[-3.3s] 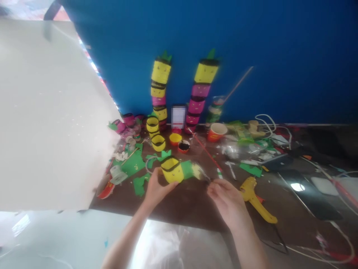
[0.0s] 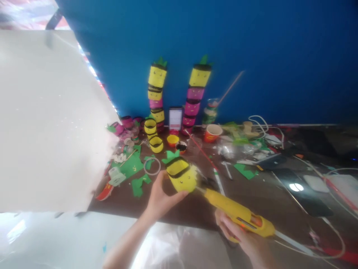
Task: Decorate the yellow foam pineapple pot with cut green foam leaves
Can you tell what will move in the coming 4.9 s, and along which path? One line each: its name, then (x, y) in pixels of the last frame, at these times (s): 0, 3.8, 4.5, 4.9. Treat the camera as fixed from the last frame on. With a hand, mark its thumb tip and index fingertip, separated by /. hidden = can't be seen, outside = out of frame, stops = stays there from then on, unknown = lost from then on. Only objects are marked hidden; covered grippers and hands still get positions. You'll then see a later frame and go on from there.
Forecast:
yellow foam pineapple pot: (181, 175) (168, 173) (172, 174) (176, 174)
yellow hot glue gun: (239, 214) hidden (219, 208) (215, 209)
left hand: (185, 191)/(172, 173) (164, 189)/(153, 179) (172, 181)/(167, 172) (177, 185)/(170, 174)

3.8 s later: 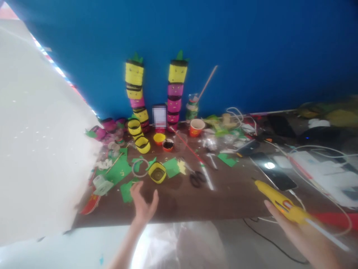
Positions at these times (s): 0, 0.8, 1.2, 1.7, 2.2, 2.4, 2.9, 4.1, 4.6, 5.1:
yellow foam pineapple pot: (157, 173) (161, 174) (164, 174) (162, 173) (156, 173) (157, 174) (151, 176) (152, 179) (157, 177) (157, 177)
yellow hot glue gun: hidden (204, 203) (200, 205) (195, 205) (237, 193) (255, 177) (236, 169) (235, 173) stops
left hand: (154, 190)/(142, 182) (161, 180)/(156, 172) (165, 184)/(158, 174) (165, 185)/(153, 174) (157, 181)/(150, 172) (158, 182)/(151, 173) (152, 183)/(148, 174) (152, 186)/(148, 178) (158, 183)/(153, 176) (160, 183)/(154, 175)

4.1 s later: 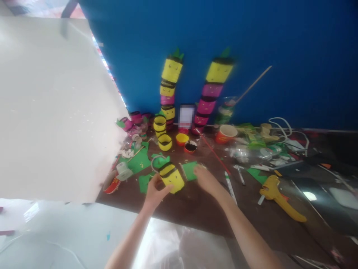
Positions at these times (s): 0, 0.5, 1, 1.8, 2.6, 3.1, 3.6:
yellow foam pineapple pot: (172, 178) (178, 177) (179, 177) (181, 178) (182, 179) (181, 178) (176, 179)
left hand: (172, 185)/(167, 176) (179, 184)/(174, 175) (181, 184)/(175, 175) (181, 185)/(176, 175) (182, 186)/(177, 175) (180, 186)/(176, 175) (174, 183)/(172, 175)
right hand: (200, 175)/(194, 175) (191, 182)/(190, 185) (189, 183)/(188, 185) (191, 198)/(184, 187) (193, 200)/(188, 188) (201, 200)/(196, 192) (232, 187)/(232, 187)

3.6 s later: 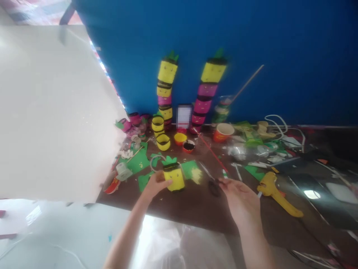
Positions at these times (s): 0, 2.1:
yellow foam pineapple pot: (174, 177) (144, 151)
left hand: (172, 182)/(171, 174) (154, 166)/(155, 179)
right hand: (228, 183)/(228, 184) (257, 195)/(258, 189)

